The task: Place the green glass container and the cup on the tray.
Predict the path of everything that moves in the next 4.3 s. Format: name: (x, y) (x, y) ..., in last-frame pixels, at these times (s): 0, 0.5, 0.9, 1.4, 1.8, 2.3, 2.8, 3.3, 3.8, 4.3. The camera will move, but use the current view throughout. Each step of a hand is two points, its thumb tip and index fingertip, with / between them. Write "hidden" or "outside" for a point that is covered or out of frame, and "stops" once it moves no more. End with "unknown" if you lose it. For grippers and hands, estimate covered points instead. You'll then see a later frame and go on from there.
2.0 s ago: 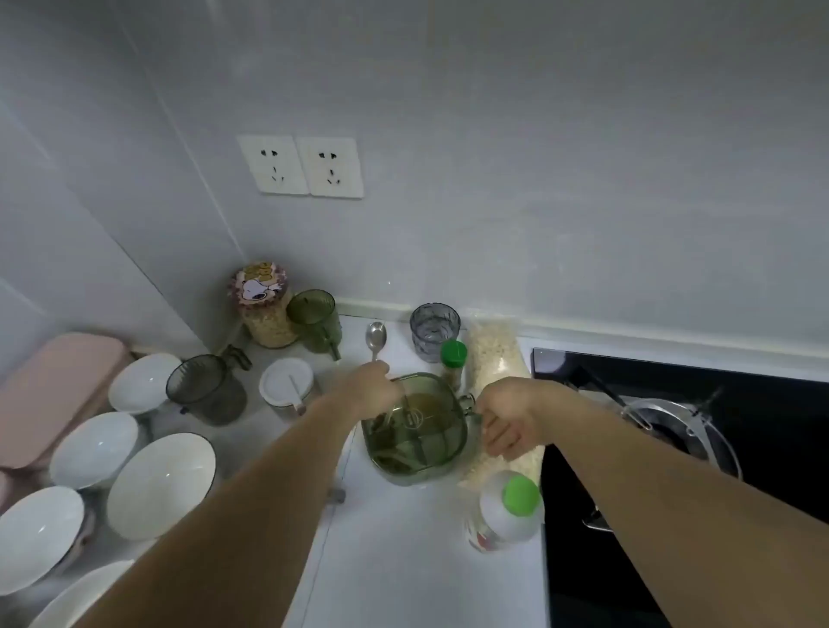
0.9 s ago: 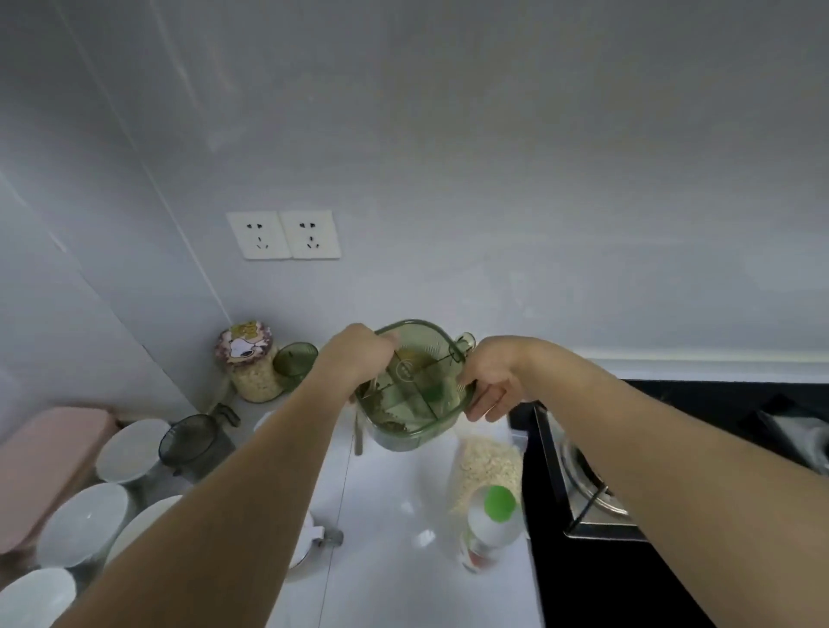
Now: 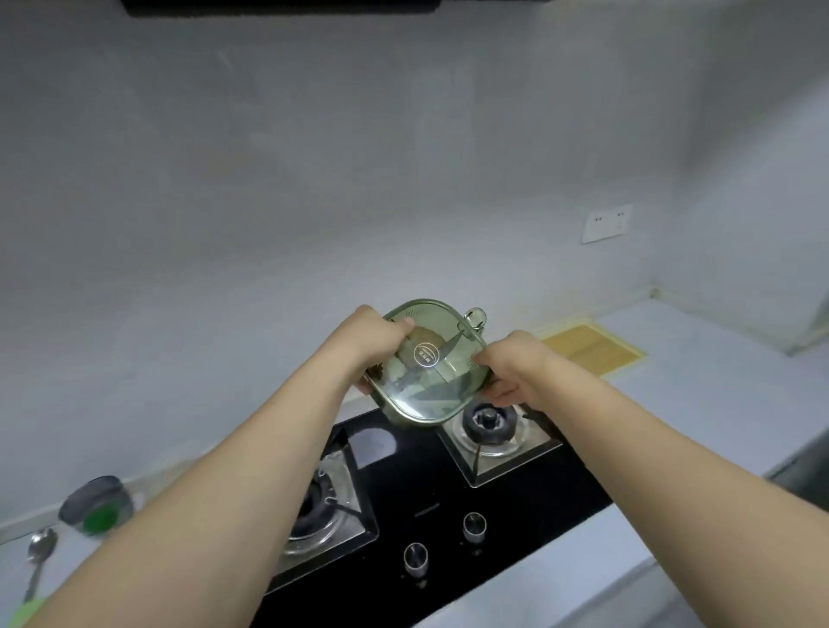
green glass container with lid: (426, 363) (555, 321) (579, 297) (559, 331) (547, 341) (540, 342) (540, 343) (546, 337) (553, 336) (553, 336)
left hand: (413, 315)/(393, 336) (549, 284)/(524, 294) (573, 269)/(553, 278) (560, 316)/(521, 310) (547, 330)/(524, 325) (540, 333)/(518, 325) (541, 333)/(519, 324) (548, 326)/(522, 319) (543, 323)/(511, 313) (490, 431)/(437, 415)
right hand: (476, 357)/(480, 367) (594, 320)/(598, 326) (614, 295)/(611, 303) (582, 331)/(581, 333) (565, 342)/(574, 346) (559, 341)/(566, 350) (557, 343)/(563, 353) (567, 329)/(569, 343) (570, 321)/(562, 298) (528, 406)/(501, 360)

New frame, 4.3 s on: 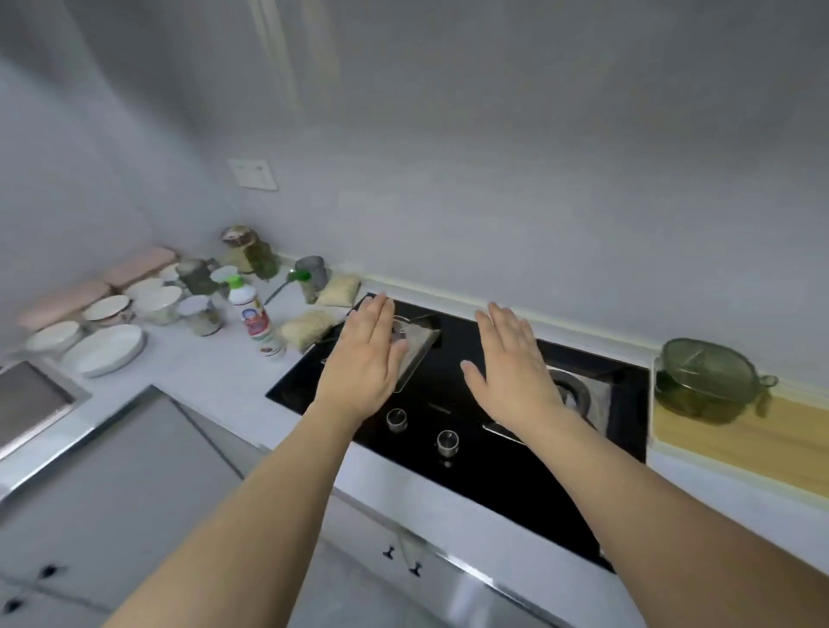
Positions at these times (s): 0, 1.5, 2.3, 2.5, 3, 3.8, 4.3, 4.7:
gray glass cup with handle: (196, 276) (196, 276) (196, 276) (196, 276) (196, 276) (199, 275) (198, 246) (211, 201)
green glass cup with handle: (262, 259) (262, 259) (262, 259) (262, 259) (262, 259) (258, 260) (248, 237) (249, 201)
left hand: (404, 338)/(389, 303) (111, 269)/(95, 257) (108, 248)/(97, 229) (122, 233)/(112, 214) (169, 242)/(165, 231) (194, 270)/(195, 266) (192, 248)/(194, 236) (206, 207)/(209, 189)
right hand: (465, 353)/(481, 302) (170, 259)/(173, 223) (155, 229)/(169, 207) (179, 217)/(194, 196) (214, 231)/(230, 216) (241, 259)/(260, 243) (230, 234)/(249, 218) (230, 203)/(249, 179)

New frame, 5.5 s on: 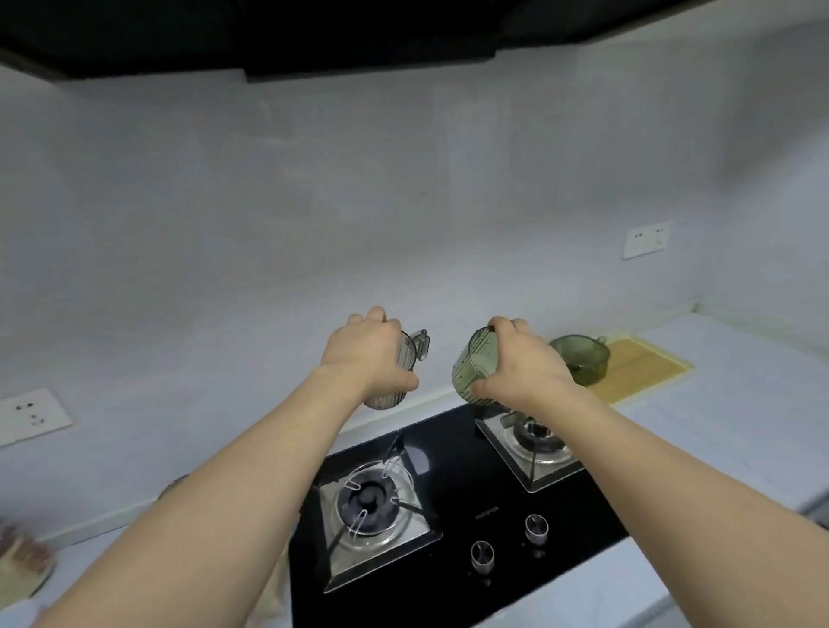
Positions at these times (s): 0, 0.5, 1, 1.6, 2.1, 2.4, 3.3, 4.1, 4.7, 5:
gray glass cup with handle: (392, 368) (509, 326) (581, 295) (677, 280) (644, 283) (630, 298) (626, 327) (623, 323) (617, 330) (618, 328)
green glass cup with handle: (479, 368) (578, 334) (642, 302) (735, 287) (701, 309) (674, 334) (673, 343) (659, 341) (648, 348) (654, 345)
left hand: (413, 375)/(394, 342) (525, 330)/(506, 304) (595, 299)/(575, 280) (693, 283)/(662, 261) (650, 277)/(623, 268) (642, 296)/(622, 290) (639, 323)/(628, 312) (613, 322)/(630, 310) (607, 333)/(628, 324) (605, 332)/(628, 317)
right hand: (471, 383)/(489, 322) (573, 344)/(590, 303) (633, 313)/(655, 278) (733, 300)/(738, 264) (699, 315)/(684, 288) (676, 342)/(656, 314) (677, 350)/(657, 325) (675, 346)/(643, 324) (661, 352)/(632, 340) (644, 347)/(637, 347)

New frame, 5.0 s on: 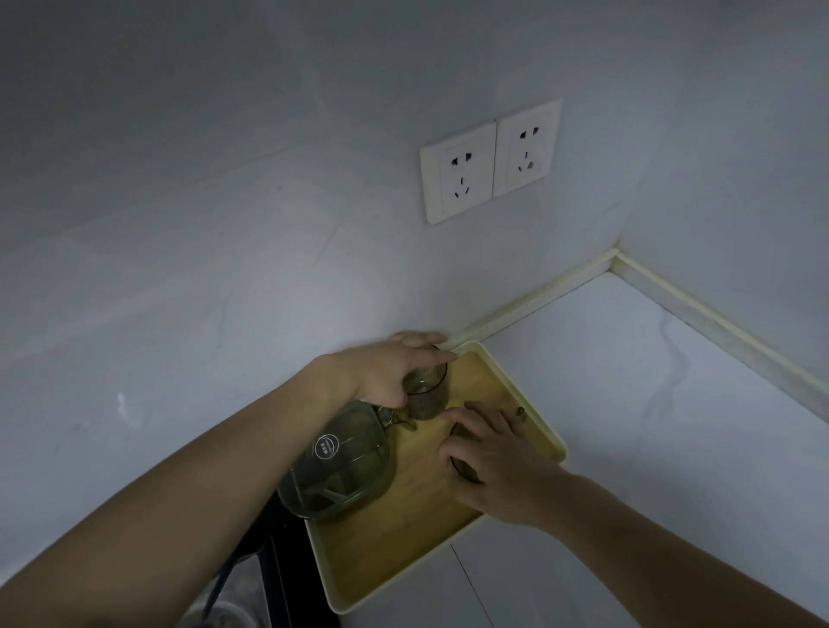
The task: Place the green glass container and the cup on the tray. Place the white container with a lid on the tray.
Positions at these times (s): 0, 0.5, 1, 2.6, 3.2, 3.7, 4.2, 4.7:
green glass cup with handle: (477, 449) (487, 441) (470, 473) hidden (452, 448) (452, 448) hidden hidden
left hand: (399, 393)/(454, 348) (382, 399)/(414, 339) (428, 433)/(443, 413) (378, 376)/(390, 379) (351, 416)/(345, 386) unknown
right hand: (444, 476)/(437, 462) (455, 456)/(509, 403) (482, 509)/(436, 432) unknown

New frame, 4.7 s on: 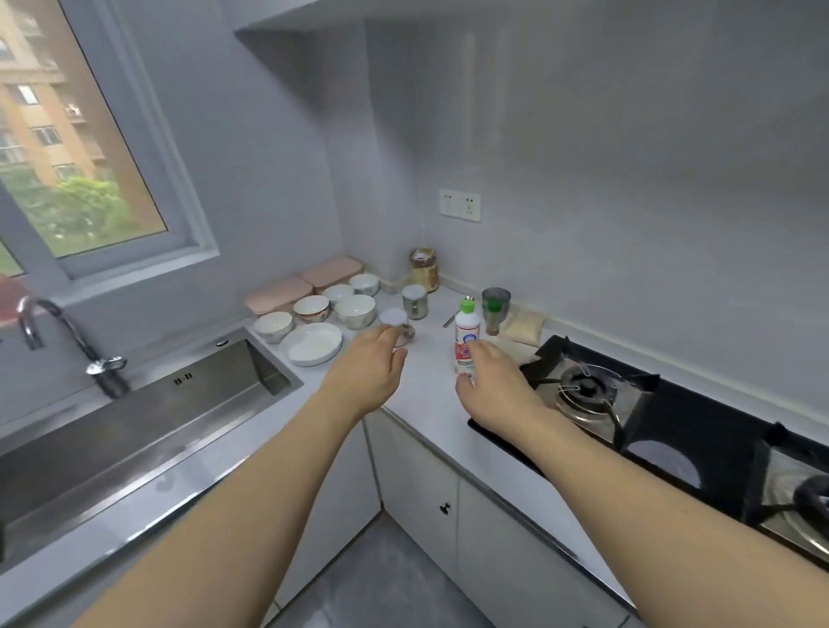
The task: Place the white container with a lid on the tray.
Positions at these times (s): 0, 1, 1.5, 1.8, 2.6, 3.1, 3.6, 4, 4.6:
clear jar with white lid: (395, 324) (395, 324) (395, 324) (394, 323) (395, 330) (396, 314) (437, 240) (536, 232) (758, 262)
clear jar with white lid: (414, 300) (414, 300) (414, 300) (414, 300) (411, 297) (416, 272) (475, 230) (604, 243) outside
left hand: (400, 347)/(397, 330) (353, 281)/(348, 265) (378, 305)/(378, 287) (393, 321)/(392, 300) (391, 325)/(396, 306) (392, 311)/(398, 295) (434, 242)/(433, 230) (531, 239)/(537, 219) (757, 277)/(760, 239)
right hand: (466, 377)/(468, 363) (414, 276)/(417, 267) (412, 271)/(419, 264) (418, 277)/(426, 274) (403, 300)/(414, 285) (409, 276)/(421, 257) (462, 237)/(485, 208) (582, 254)/(628, 211) outside

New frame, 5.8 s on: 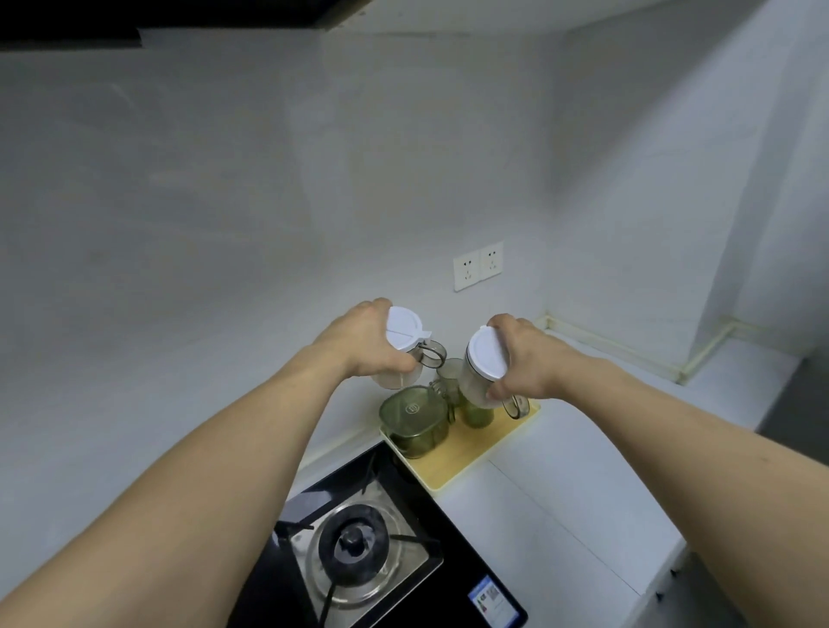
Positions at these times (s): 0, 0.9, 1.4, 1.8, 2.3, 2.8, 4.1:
clear jar with white lid: (399, 344) (552, 302) (516, 308) (508, 335) (496, 359) (485, 361) (481, 361)
clear jar with white lid: (486, 366) (634, 322) (577, 328) (561, 345) (541, 353) (527, 361) (504, 371)
left hand: (412, 361)/(394, 330) (575, 316)/(536, 288) (529, 322)/(508, 294) (512, 349)/(509, 323) (493, 371)/(497, 349) (484, 373)/(485, 345) (484, 376)/(474, 348)
right hand: (489, 396)/(489, 325) (632, 346)/(610, 301) (577, 347)/(565, 315) (556, 360)/(552, 334) (536, 366)/(532, 340) (525, 377)/(518, 346) (505, 394)/(495, 352)

